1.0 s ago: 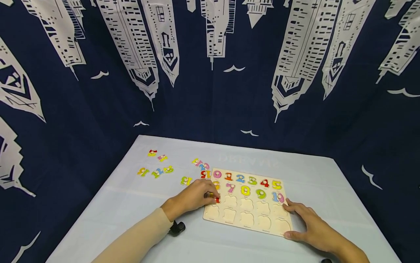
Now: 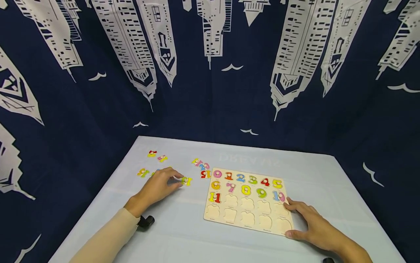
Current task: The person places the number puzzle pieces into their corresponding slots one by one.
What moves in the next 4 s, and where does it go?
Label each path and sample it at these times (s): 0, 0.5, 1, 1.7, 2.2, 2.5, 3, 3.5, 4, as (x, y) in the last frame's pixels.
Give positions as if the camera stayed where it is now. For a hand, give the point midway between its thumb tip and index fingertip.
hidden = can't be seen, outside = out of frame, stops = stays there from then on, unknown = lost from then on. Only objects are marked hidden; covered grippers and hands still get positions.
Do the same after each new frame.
green and blue number 12 piece: (157, 173) (157, 173) (160, 173) (193, 183) (219, 194) (226, 200) (231, 200) stops
left hand: (187, 181) (161, 174) (163, 174) (199, 183) (225, 193) (231, 199) (236, 200) (234, 195) (199, 180)

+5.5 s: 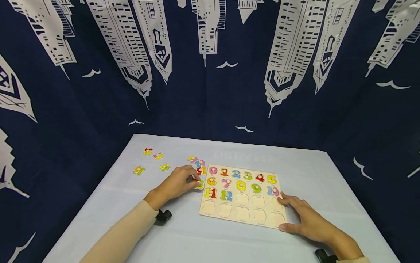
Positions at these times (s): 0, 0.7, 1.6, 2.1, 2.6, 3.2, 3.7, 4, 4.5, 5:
yellow and green number 13 piece: (198, 185) (243, 198) stops
pink and yellow number 14 piece: (194, 159) (194, 159) (194, 159) (194, 159) (194, 159) (191, 159) (201, 161) (216, 171) (252, 197) (259, 204)
left hand: (205, 184) (248, 198) (248, 199) (227, 173) (198, 158) (195, 159) (205, 160) (224, 172) (259, 195) (266, 201)

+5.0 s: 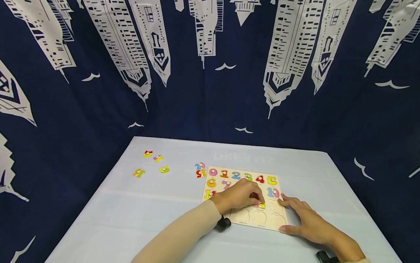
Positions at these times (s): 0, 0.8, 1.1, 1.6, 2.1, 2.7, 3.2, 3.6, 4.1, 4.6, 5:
orange and red number 15 piece: (201, 173) (201, 173) (201, 173) (201, 174) (195, 177) (197, 177) (225, 184) (250, 192) (273, 207) (278, 208) (276, 208)
left hand: (266, 203) (257, 193) (238, 179) (208, 172) (204, 177) (204, 178) (232, 182) (257, 192) (279, 206) stops

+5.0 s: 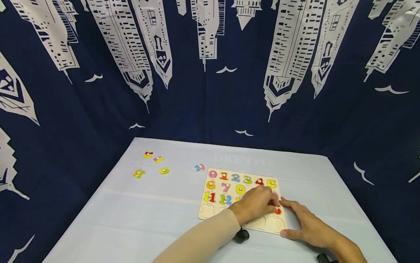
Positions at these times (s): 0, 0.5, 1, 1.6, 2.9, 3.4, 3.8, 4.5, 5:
green and orange number 16 piece: (139, 174) (139, 174) (139, 174) (139, 174) (144, 174) (160, 175) (184, 187) (207, 211) (207, 211)
left hand: (281, 208) (271, 196) (232, 178) (177, 170) (149, 174) (166, 174) (190, 188) (213, 210) (212, 210)

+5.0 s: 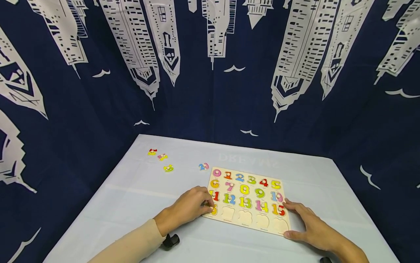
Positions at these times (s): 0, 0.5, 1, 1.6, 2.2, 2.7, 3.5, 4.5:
yellow and pink number 17 piece: (163, 156) (163, 156) (163, 156) (163, 156) (164, 161) (167, 157) (205, 188) (228, 214)
left hand: (217, 209) (205, 189) (176, 168) (165, 157) (169, 160) (172, 156) (211, 186) (237, 213)

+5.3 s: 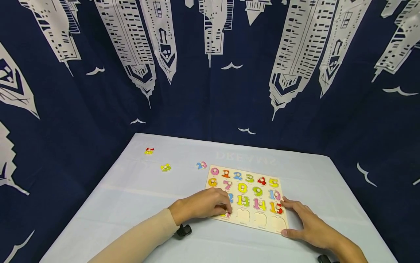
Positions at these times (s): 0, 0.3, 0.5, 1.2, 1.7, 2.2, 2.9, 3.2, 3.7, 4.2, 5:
red and yellow number 18 piece: (149, 151) (149, 151) (149, 151) (149, 151) (149, 155) (153, 161) (178, 168) (193, 173) (222, 193) (243, 216) (245, 216)
left hand: (234, 213) (229, 206) (217, 191) (159, 153) (154, 157) (158, 160) (183, 168) (198, 174) (227, 192) (248, 215) (250, 216)

